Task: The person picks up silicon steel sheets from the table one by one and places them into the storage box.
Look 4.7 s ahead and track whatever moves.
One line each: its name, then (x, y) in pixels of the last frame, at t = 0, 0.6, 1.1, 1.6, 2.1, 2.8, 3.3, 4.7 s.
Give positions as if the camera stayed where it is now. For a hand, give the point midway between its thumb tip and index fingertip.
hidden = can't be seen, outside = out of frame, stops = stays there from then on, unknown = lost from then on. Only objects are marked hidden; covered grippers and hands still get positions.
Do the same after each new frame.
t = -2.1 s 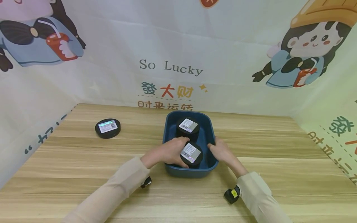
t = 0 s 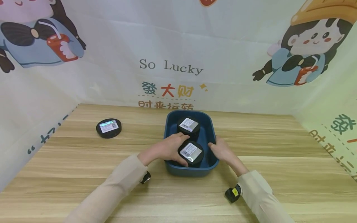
left hand: (184, 147) (170, 130) (148, 123) unknown

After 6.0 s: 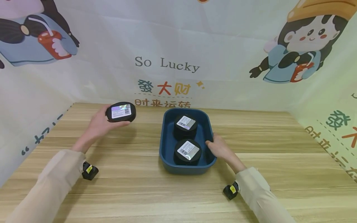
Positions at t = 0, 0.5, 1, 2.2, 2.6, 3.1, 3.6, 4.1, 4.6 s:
black round silicon steel sheet with label: (121, 113) (136, 117) (150, 123) (178, 137) (181, 141) (183, 145) (185, 146) stops
left hand: (121, 114) (137, 117) (149, 122) (174, 135) (178, 138) (180, 142) stops

